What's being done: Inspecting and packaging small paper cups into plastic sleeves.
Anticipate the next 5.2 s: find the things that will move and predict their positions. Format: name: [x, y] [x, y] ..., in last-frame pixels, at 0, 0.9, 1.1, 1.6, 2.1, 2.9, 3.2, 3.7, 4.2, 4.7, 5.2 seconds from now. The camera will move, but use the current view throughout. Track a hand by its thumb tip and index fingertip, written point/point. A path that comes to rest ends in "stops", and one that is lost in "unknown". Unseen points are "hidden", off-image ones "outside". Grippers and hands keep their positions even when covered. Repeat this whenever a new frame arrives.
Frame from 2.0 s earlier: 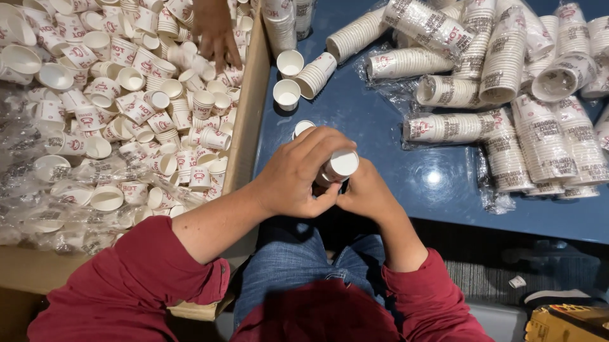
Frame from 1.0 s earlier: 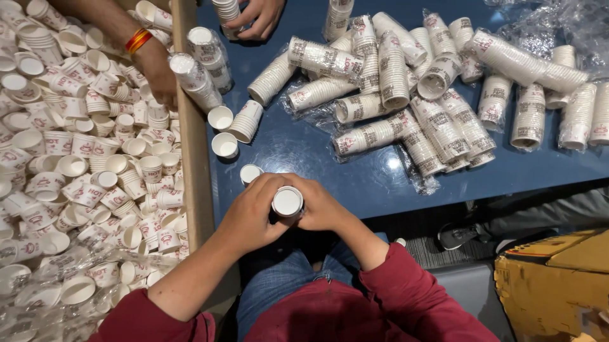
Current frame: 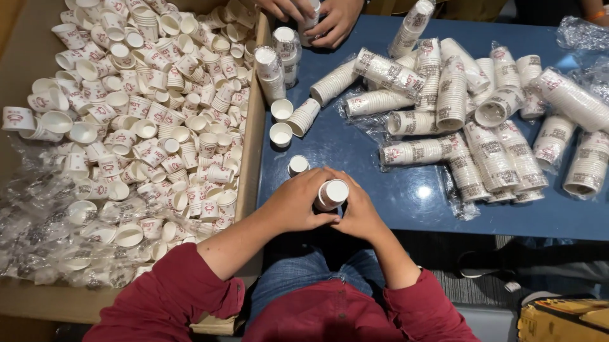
clear plastic sleeve: [371, 126] [371, 126] [371, 126] [353, 146] [357, 143] [360, 143] [367, 151] [356, 151] [361, 154] stops
left hand: [335, 220]/[333, 179] [320, 156]/[325, 149] [352, 129]/[351, 132] [341, 140]/[352, 134] [341, 133]/[344, 115] [349, 141]/[353, 117] [361, 161]/[353, 144] [358, 139]/[360, 130] [361, 141]/[360, 134] [363, 143]/[369, 140] [360, 146]/[361, 141]
right hand: [323, 215]/[326, 169] [348, 162]/[353, 142] [346, 159]/[360, 137] [356, 160]/[361, 142] [383, 151]/[393, 142] [380, 151]/[398, 138] [368, 152]/[387, 143] [372, 152]/[373, 149] [383, 152]/[390, 143] [370, 159]/[382, 149] [363, 154]/[375, 148]

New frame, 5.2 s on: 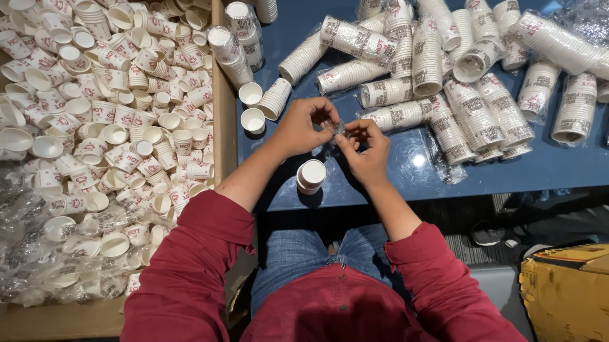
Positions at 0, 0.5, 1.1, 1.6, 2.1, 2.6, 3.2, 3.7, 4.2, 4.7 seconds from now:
clear plastic sleeve: [335, 138] [337, 137] [340, 143] [336, 130] [333, 125] [334, 134] [333, 128] stops
left hand: [333, 129]/[333, 123] [328, 128]/[332, 123] [338, 120]/[332, 114] [323, 101]/[322, 97] [320, 98]/[317, 96] [320, 111]/[313, 101] [316, 106]/[316, 89] [318, 105]/[316, 95] [318, 105]/[308, 96] [320, 111]/[308, 101]
right hand: [338, 136]/[349, 128] [339, 140]/[356, 129] [367, 132]/[368, 124] [348, 131]/[346, 131] [345, 130]/[344, 134] [343, 132]/[344, 134] [347, 129]/[343, 130] [346, 129]/[343, 131] [351, 127]/[345, 134] [352, 129]/[346, 134]

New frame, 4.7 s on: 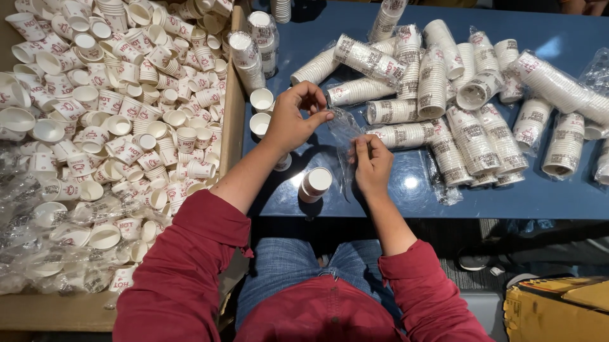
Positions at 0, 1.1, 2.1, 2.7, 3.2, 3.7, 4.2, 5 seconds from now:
tall stack of paper cups: [315, 184] [315, 184] [315, 184] [337, 186] [381, 183] [381, 201] [375, 212] [373, 212]
clear plastic sleeve: [344, 135] [333, 129] [315, 126] [313, 122] [318, 124] [315, 131] [337, 134] [354, 138]
left hand: [332, 117]/[322, 106] [317, 91]/[319, 95] [323, 151]/[328, 140] [339, 166]/[334, 157] [342, 177]/[342, 158] [341, 182]/[337, 175] [359, 175]/[359, 166] [366, 185]/[372, 177]
right hand: [360, 137]/[353, 143] [335, 158]/[351, 136] [329, 191]/[348, 150] [316, 203]/[322, 178] [357, 200]/[368, 172] [360, 226]/[369, 209] [367, 240]/[377, 210] [368, 223]/[399, 178]

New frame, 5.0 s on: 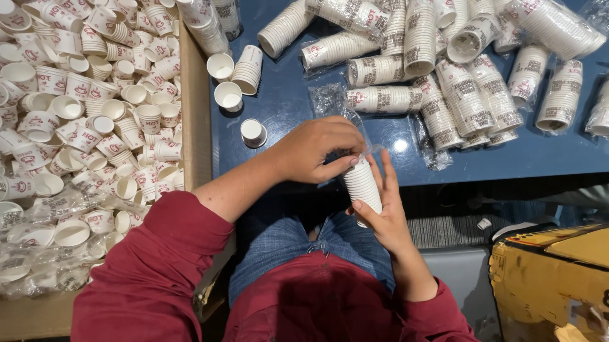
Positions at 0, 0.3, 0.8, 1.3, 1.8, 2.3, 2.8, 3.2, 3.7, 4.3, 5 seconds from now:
tall stack of paper cups: [362, 187] [359, 187] [368, 176] [366, 176] [357, 189] [366, 192] [369, 185] [362, 188] [364, 186] [352, 182] [362, 191]
clear plastic sleeve: [338, 109] [339, 99] [367, 111] [350, 109] [347, 122] [374, 126] [374, 121] [353, 127] [360, 137] [341, 146] [358, 172]
left hand: [353, 161]/[359, 152] [352, 174]/[357, 163] [333, 141]/[343, 115] [339, 156]/[329, 152] [329, 133]/[345, 135] [356, 179]/[364, 150] [354, 204]/[365, 158] [354, 176]/[360, 145] [356, 204]/[368, 158] [357, 204]/[366, 163] [362, 224]/[378, 188]
right hand: [356, 200]/[388, 150] [349, 202]/[380, 151] [359, 198]/[385, 160] [363, 200]/[399, 152] [356, 211]/[371, 170] [357, 217]/[393, 165] [359, 208]/[391, 170] [355, 210]/[378, 174] [354, 210]/[383, 169] [382, 198]/[383, 161] [360, 223]/[385, 175]

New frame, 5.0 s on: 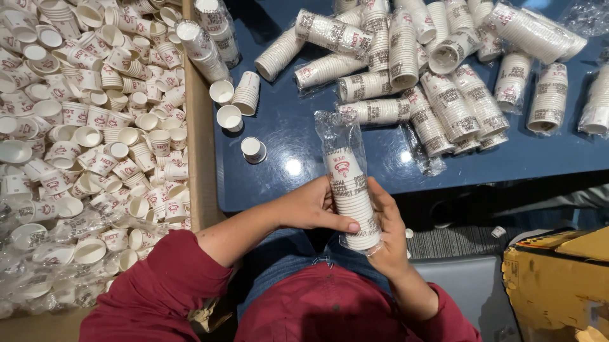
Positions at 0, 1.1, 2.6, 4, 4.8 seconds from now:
tall stack of paper cups: [352, 199] [353, 173] [346, 161] [437, 173] [538, 74]
clear plastic sleeve: [346, 181] [353, 181] [344, 160] [437, 169] [538, 72]
left hand: [353, 229]/[367, 195] [359, 206]/[356, 173] [352, 191]/[352, 167] [411, 220]/[425, 212] [564, 141]/[541, 89]
right hand: [350, 229]/[372, 182] [365, 205]/[376, 203] [352, 198]/[376, 199] [430, 220]/[442, 216] [535, 102]/[540, 84]

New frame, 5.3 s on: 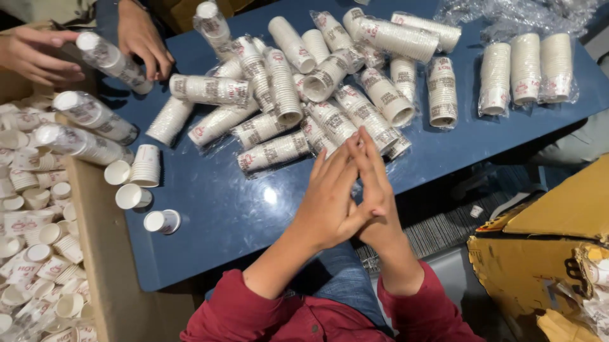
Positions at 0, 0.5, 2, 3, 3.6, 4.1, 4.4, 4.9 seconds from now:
short stack of paper cups: [162, 221] [162, 221] [208, 198] [205, 194] [186, 187] stops
white paper cup with red print: hidden hidden hidden [237, 171] [243, 188] [232, 203] [230, 202] [227, 202]
left hand: [385, 210]/[361, 149] [204, 200]/[185, 181] [214, 208]/[194, 188] [216, 202]/[194, 184] [203, 201]/[196, 202] [223, 216]/[215, 200] [220, 219]/[210, 203] [194, 198]/[164, 184]
right hand: [334, 185]/[352, 140] [262, 222]/[261, 170] [215, 208]/[207, 183] [227, 190]/[226, 167] [236, 207]/[237, 181] [234, 214]/[231, 194] [232, 217]/[226, 193] [232, 188]/[217, 168]

